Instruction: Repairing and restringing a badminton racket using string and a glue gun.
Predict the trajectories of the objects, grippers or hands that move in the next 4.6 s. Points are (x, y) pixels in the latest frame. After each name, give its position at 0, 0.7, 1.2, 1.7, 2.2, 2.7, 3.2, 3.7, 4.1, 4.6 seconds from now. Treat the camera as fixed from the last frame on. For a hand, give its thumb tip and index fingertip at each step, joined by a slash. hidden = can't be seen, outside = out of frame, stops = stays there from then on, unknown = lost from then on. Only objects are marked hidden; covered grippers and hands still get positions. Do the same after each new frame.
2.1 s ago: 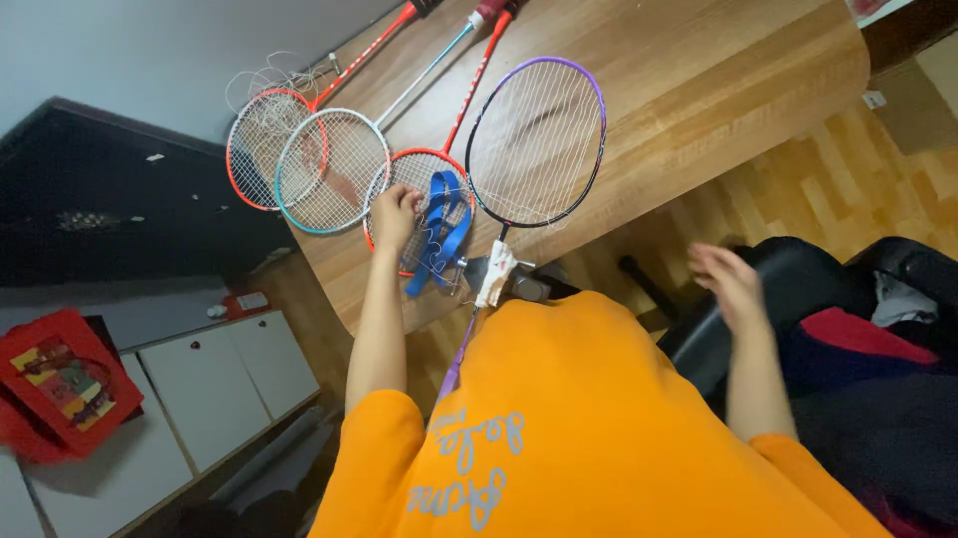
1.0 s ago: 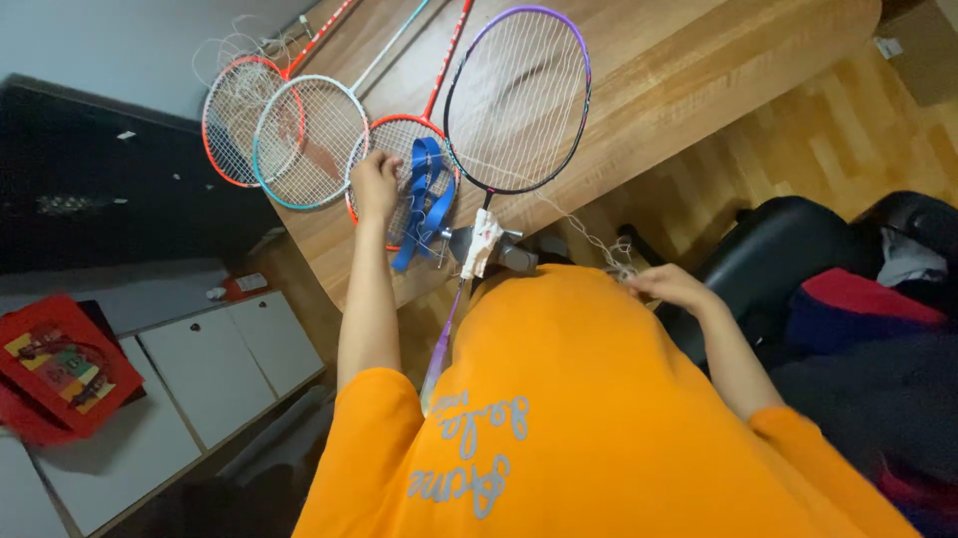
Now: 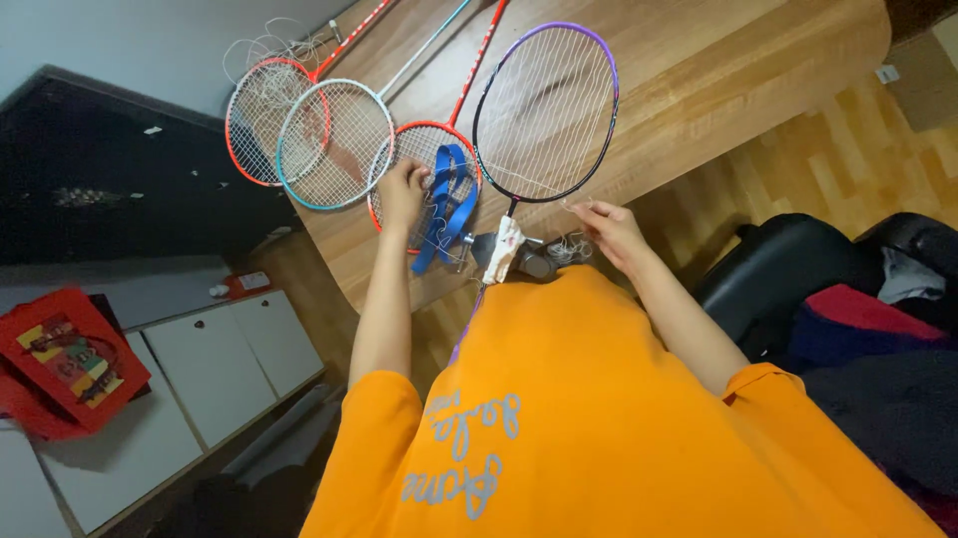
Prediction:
white racket string: (569, 217) (622, 217) (595, 212) (309, 242) (351, 286) (462, 220) (577, 200) (604, 208) (321, 267) (338, 298)
left hand: (426, 169)/(429, 174) (426, 166)/(428, 172) (386, 162)/(388, 169) (161, 303)/(167, 295) (269, 330)/(266, 323) (476, 185)/(480, 187) (462, 179)/(461, 184) (406, 165)/(411, 170) (260, 223)/(259, 230) (195, 424)/(193, 442)
right hand: (574, 209)/(573, 207) (655, 232)/(653, 230) (617, 228)/(614, 213) (506, 201)/(486, 186) (448, 195)/(440, 206) (516, 231)/(474, 226) (597, 221)/(606, 212) (660, 266)/(665, 257) (606, 229)/(578, 200) (501, 205)/(493, 180)

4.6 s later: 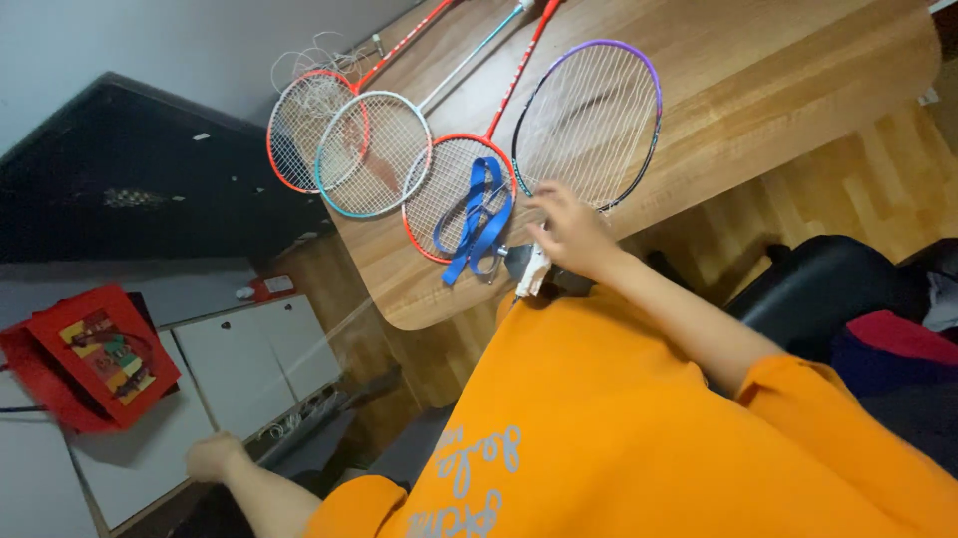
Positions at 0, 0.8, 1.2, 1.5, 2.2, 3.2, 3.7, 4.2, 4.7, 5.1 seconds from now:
white racket string: (359, 311) (492, 222) (510, 197) (505, 197) (338, 286) (365, 312) (354, 300) (359, 316) (363, 315) (361, 306)
left hand: (216, 433)/(213, 451) (506, 200)/(506, 205) (496, 200)/(498, 206) (488, 196)/(490, 201) (283, 288)/(283, 299) (308, 329)/(314, 330) (312, 333)/(320, 332) (311, 336)/(323, 334) (311, 335)/(323, 336) (299, 326)/(309, 327)
right hand: (533, 229)/(526, 204) (505, 243)/(495, 252) (595, 226)/(596, 223) (603, 278)/(597, 272) (629, 226)/(628, 218) (529, 96)/(524, 100) (525, 102)/(513, 106) (506, 86)/(503, 92) (537, 110)/(548, 112) (596, 198)/(602, 195)

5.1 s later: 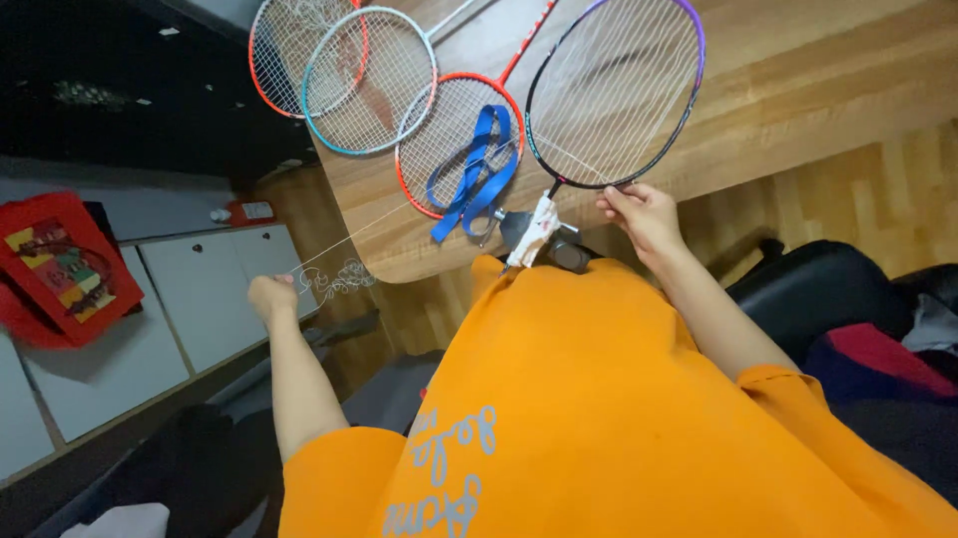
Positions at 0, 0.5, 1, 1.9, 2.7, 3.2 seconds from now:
white racket string: (344, 266) (337, 249) (334, 250) (349, 251) (373, 241) (350, 219)
left hand: (276, 279)/(287, 281) (254, 259)/(259, 263) (247, 262)/(250, 264) (282, 251)/(293, 254) (492, 153)/(491, 156) (497, 132)/(499, 135)
right hand: (608, 192)/(614, 189) (611, 201)/(618, 200) (610, 210)/(607, 203) (500, 147)/(489, 157) (521, 167)/(518, 163) (533, 41)/(538, 51)

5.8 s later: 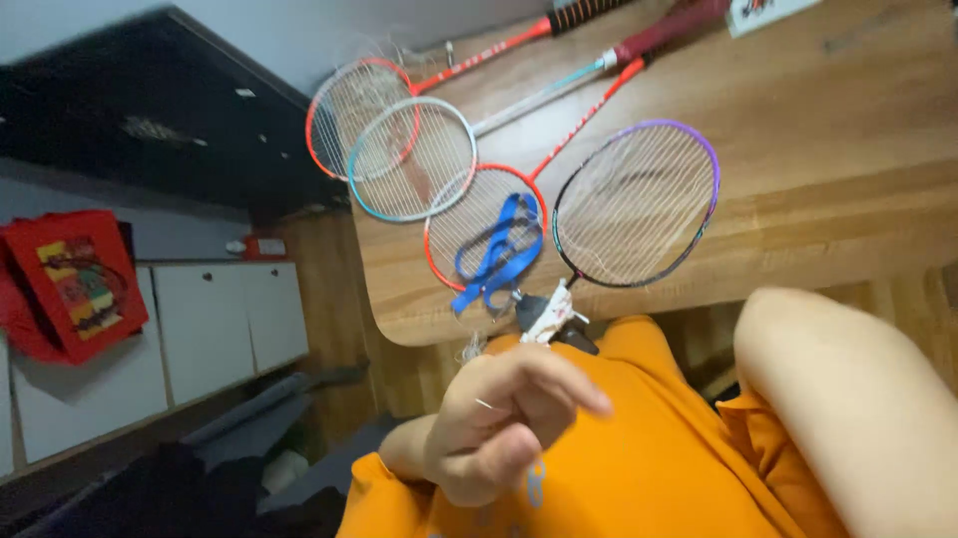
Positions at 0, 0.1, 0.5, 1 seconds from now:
white racket string: (476, 353) (492, 386) (468, 347) (514, 311)
left hand: (522, 438)/(592, 404) (508, 395)/(581, 348) (544, 342)/(555, 274) (506, 309)/(514, 312)

